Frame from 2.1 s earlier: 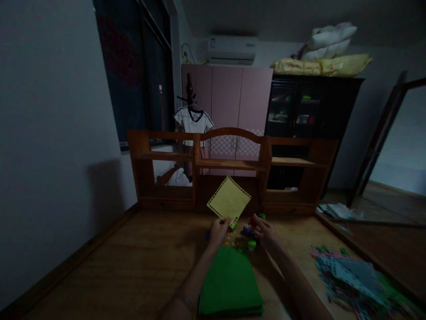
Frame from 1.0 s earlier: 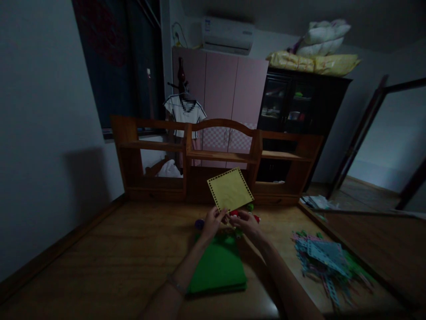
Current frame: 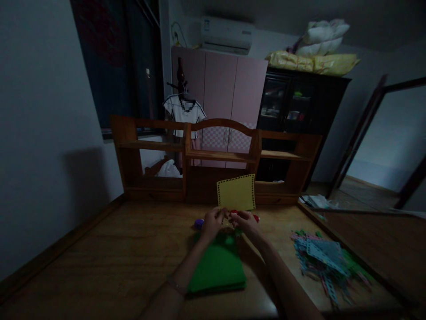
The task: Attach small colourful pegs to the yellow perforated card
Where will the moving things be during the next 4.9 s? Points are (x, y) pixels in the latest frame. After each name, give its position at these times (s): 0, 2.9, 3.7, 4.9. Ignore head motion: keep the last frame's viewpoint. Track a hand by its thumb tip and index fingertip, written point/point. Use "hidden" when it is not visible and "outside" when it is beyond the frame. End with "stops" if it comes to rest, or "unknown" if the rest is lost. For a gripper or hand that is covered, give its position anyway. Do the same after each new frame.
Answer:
yellow perforated card: (236, 193) (231, 197) (219, 193) (218, 194)
small red craft punch: (234, 213) hidden (233, 215) (245, 211)
left hand: (226, 210)/(227, 216) (230, 212)/(230, 218) (219, 206)/(221, 209) (218, 206)/(222, 215)

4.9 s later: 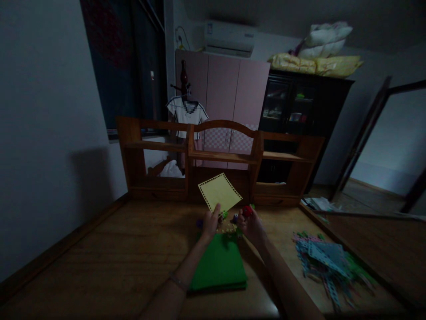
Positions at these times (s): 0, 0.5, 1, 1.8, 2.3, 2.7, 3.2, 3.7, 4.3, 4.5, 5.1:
yellow perforated card: (220, 194) (220, 193) (226, 193) (230, 193) (229, 192) (229, 193) (229, 193) (229, 193) (230, 193) (232, 195) (233, 196)
small red craft punch: (247, 212) (238, 212) (232, 217) stops
left hand: (220, 206)/(223, 215) (219, 206)/(221, 217) (224, 208)/(225, 219) (225, 208)/(227, 210) (224, 208)/(225, 209) (223, 208)/(225, 210) (223, 208)/(225, 210) (223, 208)/(225, 208) (224, 208)/(226, 210) (226, 209)/(228, 216) (228, 211)/(229, 216)
right hand: (251, 205)/(243, 213) (242, 209)/(238, 210) (234, 214)/(233, 215) (236, 213)/(233, 214) (236, 213)/(233, 214) (236, 213)/(233, 214) (235, 214)/(233, 214) (235, 214)/(233, 214) (235, 215)/(233, 214) (235, 214)/(234, 216) (236, 215)/(235, 219)

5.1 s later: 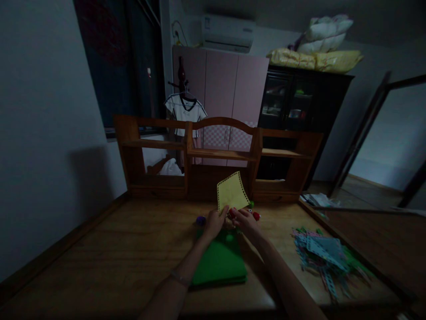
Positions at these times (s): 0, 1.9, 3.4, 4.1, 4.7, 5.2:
yellow perforated card: (232, 193) (236, 196) (221, 189) (222, 189) (225, 190) (226, 190)
right hand: (235, 211)/(235, 216) (236, 212)/(239, 219) (244, 203)/(236, 211) (241, 205)/(235, 210) (237, 209)/(233, 212) (238, 209)/(234, 213)

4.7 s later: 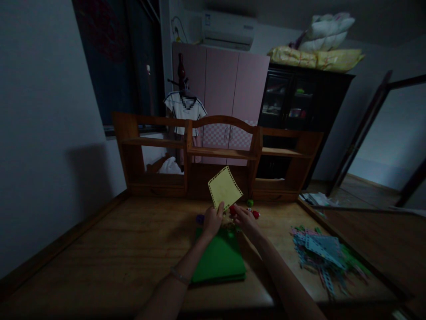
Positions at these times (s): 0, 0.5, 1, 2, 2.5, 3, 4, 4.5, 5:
yellow perforated card: (225, 188) (226, 189) (226, 189) (229, 190) (233, 192) (233, 193) (235, 196) stops
left hand: (224, 204)/(226, 211) (224, 205)/(226, 212) (224, 204)/(226, 210) (225, 205)/(227, 209) (227, 207)/(229, 209) (227, 207)/(228, 209) (227, 207)/(229, 210) (228, 208)/(230, 210) (231, 209)/(234, 209)

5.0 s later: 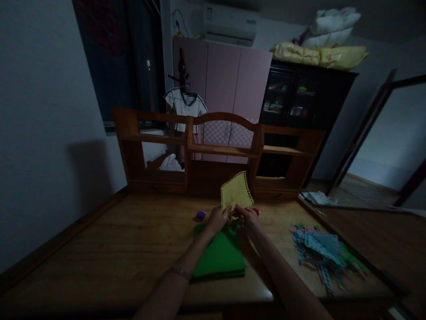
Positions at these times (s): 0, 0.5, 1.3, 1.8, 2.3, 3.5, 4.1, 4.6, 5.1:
yellow perforated card: (236, 193) (232, 191) (227, 186) (228, 187) (229, 188) (223, 192) (219, 198) (224, 205) (223, 188)
small red craft punch: (236, 212) (235, 211) (236, 207) (236, 207) (236, 208) (244, 206) (250, 205) (259, 207) hidden
left hand: (231, 206)/(234, 206) (230, 205)/(231, 205) (225, 202)/(227, 201) (225, 202)/(227, 202) (226, 202)/(228, 204) (220, 200)/(225, 208) (223, 204)/(222, 208) (225, 209)/(226, 211) (226, 207)/(224, 199)
right hand: (237, 207)/(240, 213) (237, 206)/(238, 213) (239, 203)/(235, 205) (239, 203)/(236, 207) (239, 204)/(236, 208) (248, 201)/(244, 205) (253, 202)/(251, 202) (264, 202)/(259, 205) (253, 203)/(251, 206)

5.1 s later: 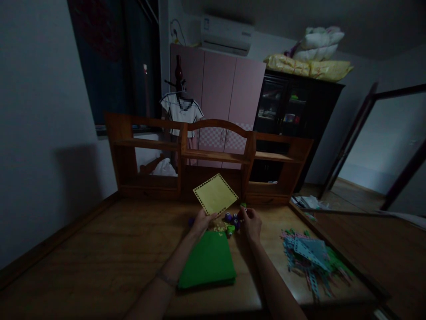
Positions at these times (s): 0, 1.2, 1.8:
left hand: (218, 214)/(217, 206) (217, 213)/(217, 204) (209, 206)/(213, 208)

